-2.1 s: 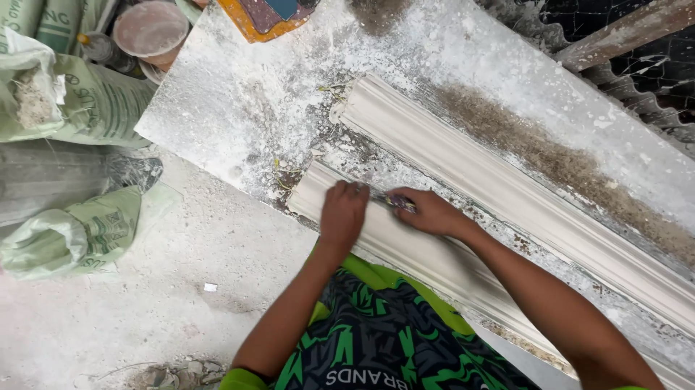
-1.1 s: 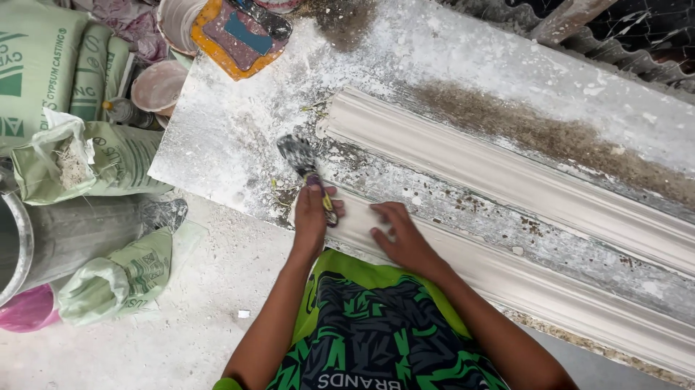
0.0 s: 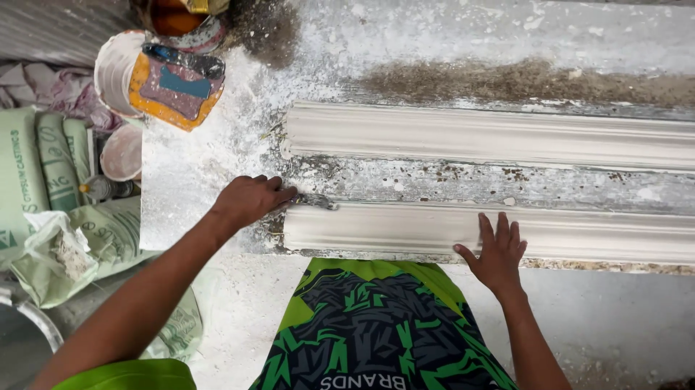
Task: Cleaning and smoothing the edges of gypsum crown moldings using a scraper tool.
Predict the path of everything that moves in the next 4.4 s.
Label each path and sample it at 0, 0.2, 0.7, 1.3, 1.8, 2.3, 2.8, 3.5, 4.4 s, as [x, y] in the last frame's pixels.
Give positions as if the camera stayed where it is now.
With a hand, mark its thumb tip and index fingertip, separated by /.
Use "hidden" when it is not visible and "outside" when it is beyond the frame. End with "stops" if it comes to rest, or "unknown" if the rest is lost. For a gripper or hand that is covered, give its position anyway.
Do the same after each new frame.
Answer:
metal scraper with purple and yellow handle: [300, 198] [336, 194] [336, 192] [352, 195] [377, 197] [429, 199] [375, 193] [388, 198] [436, 196]
left hand: [288, 198]/[296, 189] [320, 196]/[331, 189] [319, 192]/[332, 187] [334, 193]/[351, 188] [364, 198]/[372, 191] [414, 200]/[415, 194] [366, 194]/[368, 188] [388, 198]/[385, 191] [426, 198]/[432, 188]
right hand: [456, 247]/[483, 215] [452, 244]/[479, 213] [448, 247]/[477, 215] [448, 248]/[478, 216] [447, 248]/[476, 216] [450, 248]/[479, 216] [447, 246]/[476, 216] [441, 246]/[482, 218] [511, 270]/[549, 262]

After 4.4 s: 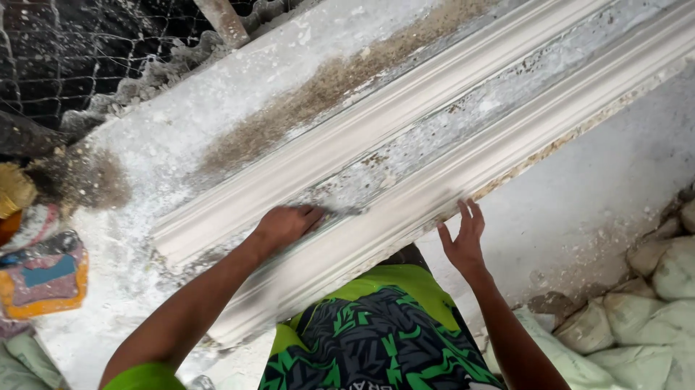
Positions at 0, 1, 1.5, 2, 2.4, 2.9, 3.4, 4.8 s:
metal scraper with purple and yellow handle: [331, 212] [435, 161] [549, 75] [535, 95] [551, 94] [525, 112] [648, 61] [692, 41]
left hand: [323, 220]/[326, 207] [427, 168]/[423, 162] [543, 79]/[530, 79] [527, 105]/[512, 99] [544, 101]/[526, 103] [521, 114]/[513, 110] [628, 67]/[622, 67] [684, 48]/[674, 43]
right hand: [435, 228]/[459, 202] [503, 181]/[539, 152] [579, 170]/[580, 147] [645, 105]/[659, 81] [612, 110]/[647, 81] [619, 108]/[649, 81] [657, 132]/[659, 101] outside

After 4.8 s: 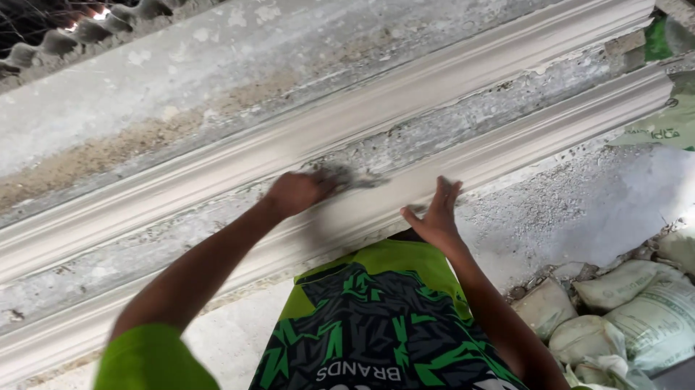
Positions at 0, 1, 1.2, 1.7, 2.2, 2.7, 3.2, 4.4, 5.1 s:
metal scraper with purple and yellow handle: [347, 183] [540, 110] [589, 90] [626, 78] [617, 85] [609, 76] [613, 73] [557, 124] [590, 171]
left hand: [328, 194]/[334, 182] [522, 117]/[526, 108] [564, 101]/[566, 94] [603, 85]/[597, 87] [601, 90]/[593, 95] [603, 79]/[608, 79] [603, 82]/[603, 73] [557, 140]/[546, 135] [589, 198]/[591, 188]
right hand: [402, 213]/[445, 177] [585, 123]/[638, 105] [588, 124]/[634, 108] [584, 130]/[632, 112] [573, 140]/[617, 121] [576, 139]/[622, 119] [578, 137]/[625, 117] [563, 149]/[583, 128] [597, 186]/[573, 185]

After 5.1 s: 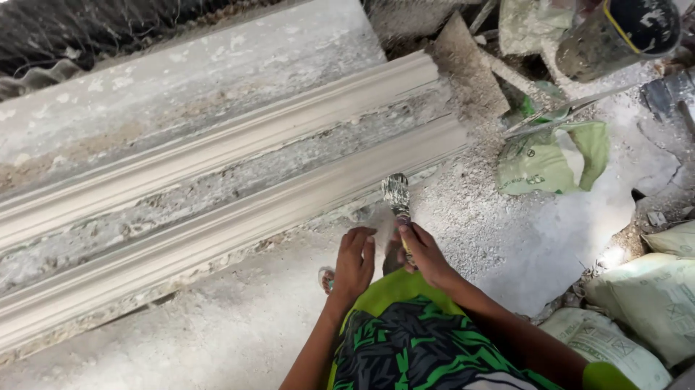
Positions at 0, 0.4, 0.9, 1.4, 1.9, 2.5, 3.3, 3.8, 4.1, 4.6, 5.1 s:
metal scraper with purple and yellow handle: [402, 214] [519, 186] [539, 160] [523, 148] [536, 142] [520, 131] [496, 87] [491, 72] [484, 61] [477, 56] [489, 79]
left hand: [372, 239]/[379, 230] [428, 178]/[424, 167] [436, 141]/[424, 132] [436, 138]/[425, 133] [436, 141]/[424, 135] [438, 139]/[427, 134] [436, 140]/[424, 133] stops
right hand: [405, 228]/[393, 228] [526, 208]/[523, 191] [549, 169]/[542, 160] [536, 160]/[527, 151] [543, 149]/[535, 141] [530, 140]/[523, 134] [503, 94]/[499, 88] [495, 76]/[491, 70] [491, 68]/[486, 62] [485, 59]/[480, 59] [497, 72]/[490, 75]

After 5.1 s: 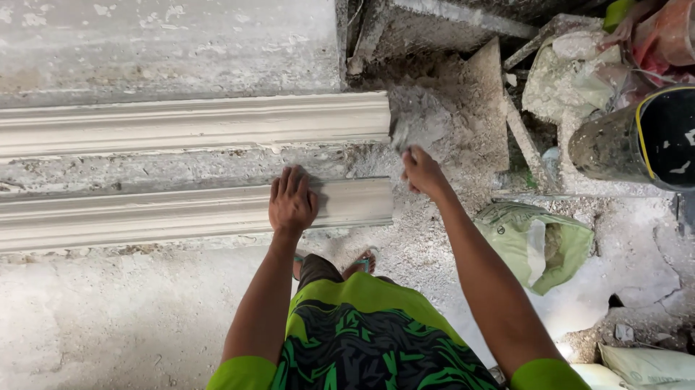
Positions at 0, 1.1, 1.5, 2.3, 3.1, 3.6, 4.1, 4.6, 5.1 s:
metal scraper with purple and yellow handle: [407, 149] [291, 262] [73, 371] hidden outside outside outside outside outside
left hand: [309, 192]/[305, 177] [283, 274]/[295, 271] [83, 381]/[96, 370] unknown
right hand: [414, 148]/[413, 146] [310, 269]/[304, 265] [158, 359]/[169, 345] outside outside outside outside stops

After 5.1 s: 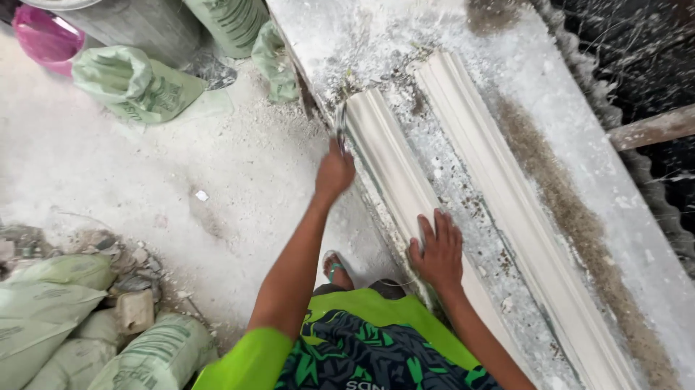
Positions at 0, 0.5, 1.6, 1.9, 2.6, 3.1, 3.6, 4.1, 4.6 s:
metal scraper with purple and yellow handle: [340, 132] [324, 126] [400, 267] [367, 201] [378, 204] [412, 233] [405, 209] [422, 243] [433, 290]
left hand: [349, 162]/[335, 145] [339, 152]/[327, 140] [403, 290]/[386, 267] [375, 228]/[361, 211] [366, 200]/[375, 193] [381, 225]/[398, 231] [382, 209]/[393, 214] [397, 237]/[409, 247] [411, 278]/[418, 285]
right hand: [414, 244]/[422, 219] [414, 246]/[422, 221] [413, 255]/[421, 228] [413, 251]/[423, 226] [440, 287]/[458, 278] [396, 332]/[414, 338] [414, 299]/[427, 310] [414, 309]/[418, 313] [411, 314]/[415, 311]

